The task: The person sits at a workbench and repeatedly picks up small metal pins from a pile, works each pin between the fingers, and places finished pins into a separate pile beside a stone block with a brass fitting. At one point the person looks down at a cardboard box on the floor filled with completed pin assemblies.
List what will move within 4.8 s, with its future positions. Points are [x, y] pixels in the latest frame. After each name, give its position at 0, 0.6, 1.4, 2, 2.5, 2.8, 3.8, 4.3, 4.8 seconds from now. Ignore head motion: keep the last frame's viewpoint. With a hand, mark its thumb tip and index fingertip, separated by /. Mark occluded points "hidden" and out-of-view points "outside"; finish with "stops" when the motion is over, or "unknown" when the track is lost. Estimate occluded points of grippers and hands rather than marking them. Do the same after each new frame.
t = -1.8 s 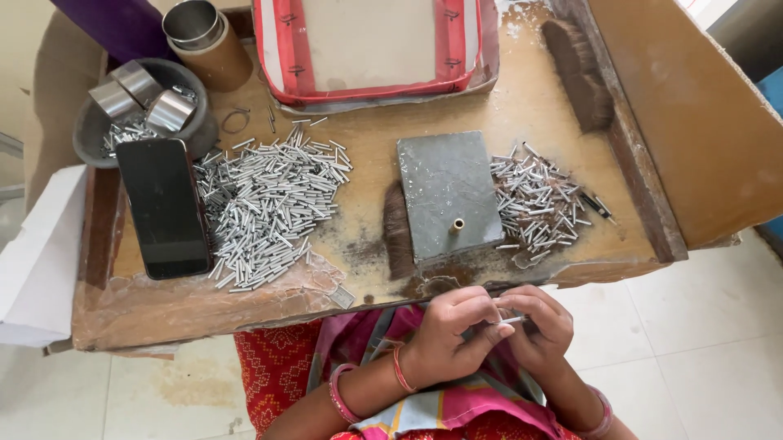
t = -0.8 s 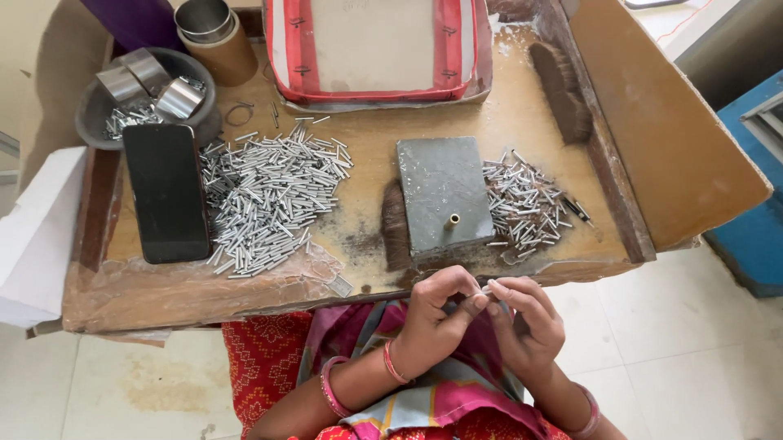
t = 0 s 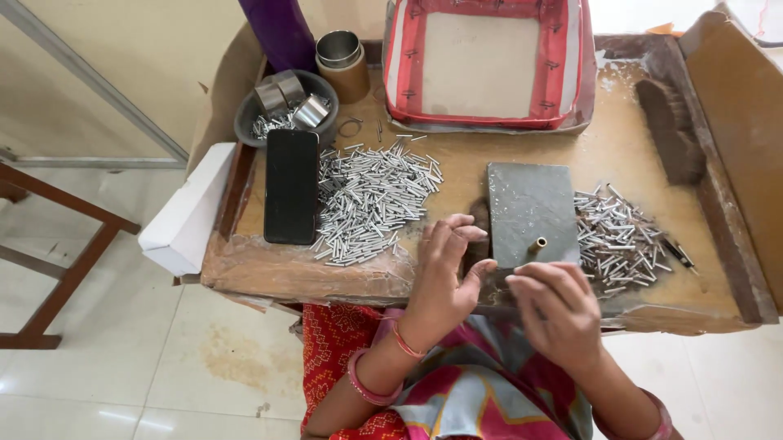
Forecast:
left hand: [490, 264]/[480, 233] [466, 263]/[468, 248] [473, 272]/[471, 253] [466, 272]/[472, 262] [505, 319]/[517, 313] [497, 304]/[500, 300] [461, 273]/[457, 274] [521, 260]/[519, 241] [534, 249]/[523, 241]
right hand: [519, 285]/[515, 277] [482, 269]/[480, 252] [499, 293]/[499, 284] [497, 312]/[494, 302] [525, 313]/[517, 309] [511, 319]/[518, 298] [478, 295]/[477, 265] [554, 253]/[553, 247] [551, 237]/[543, 226]

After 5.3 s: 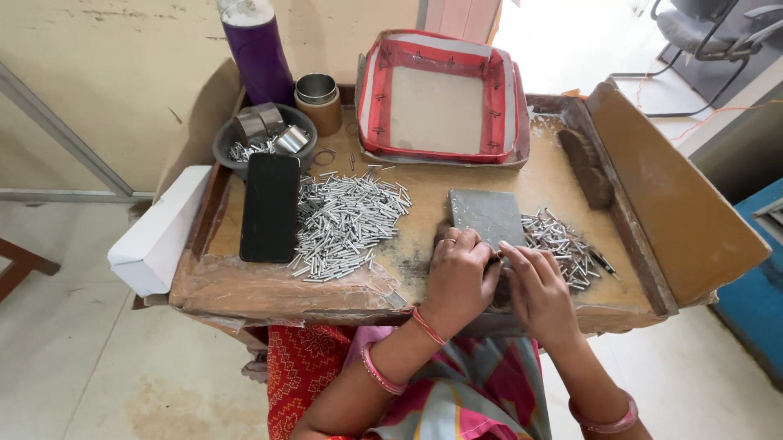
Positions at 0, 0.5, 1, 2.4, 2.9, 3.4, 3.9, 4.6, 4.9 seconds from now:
small silver metal pin: hidden hidden hidden hidden hidden [462, 287] [509, 309] [511, 323] [515, 322]
left hand: [498, 265]/[488, 257] [497, 266]/[489, 258] [521, 290]/[515, 271] [370, 261]/[375, 259] [371, 265]/[380, 256] [455, 290]/[460, 283] [502, 312]/[513, 304] [499, 332]/[516, 322] [509, 328]/[500, 321]
right hand: [510, 270]/[504, 243] [506, 260]/[508, 236] [530, 273]/[527, 270] [510, 303]/[510, 296] [512, 306]/[513, 298] [506, 305]/[506, 299] [522, 312]/[512, 310] [517, 335]/[513, 326] [536, 331]/[534, 324]

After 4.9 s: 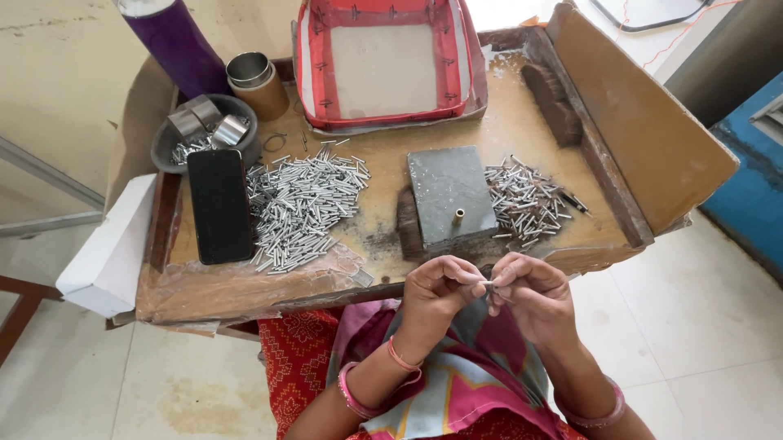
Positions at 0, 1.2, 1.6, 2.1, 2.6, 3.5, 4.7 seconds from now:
left hand: [480, 289]/[469, 284] [478, 283]/[470, 278] [475, 278]/[469, 278] [475, 275]/[471, 282] [480, 283]/[490, 297] [479, 287]/[479, 283] [474, 300]/[473, 290]
right hand: [509, 287]/[505, 281] [496, 281]/[491, 267] [489, 285]/[491, 274] [490, 288]/[495, 268] [493, 289]/[491, 279] [494, 288]/[495, 273] [497, 299]/[499, 278]

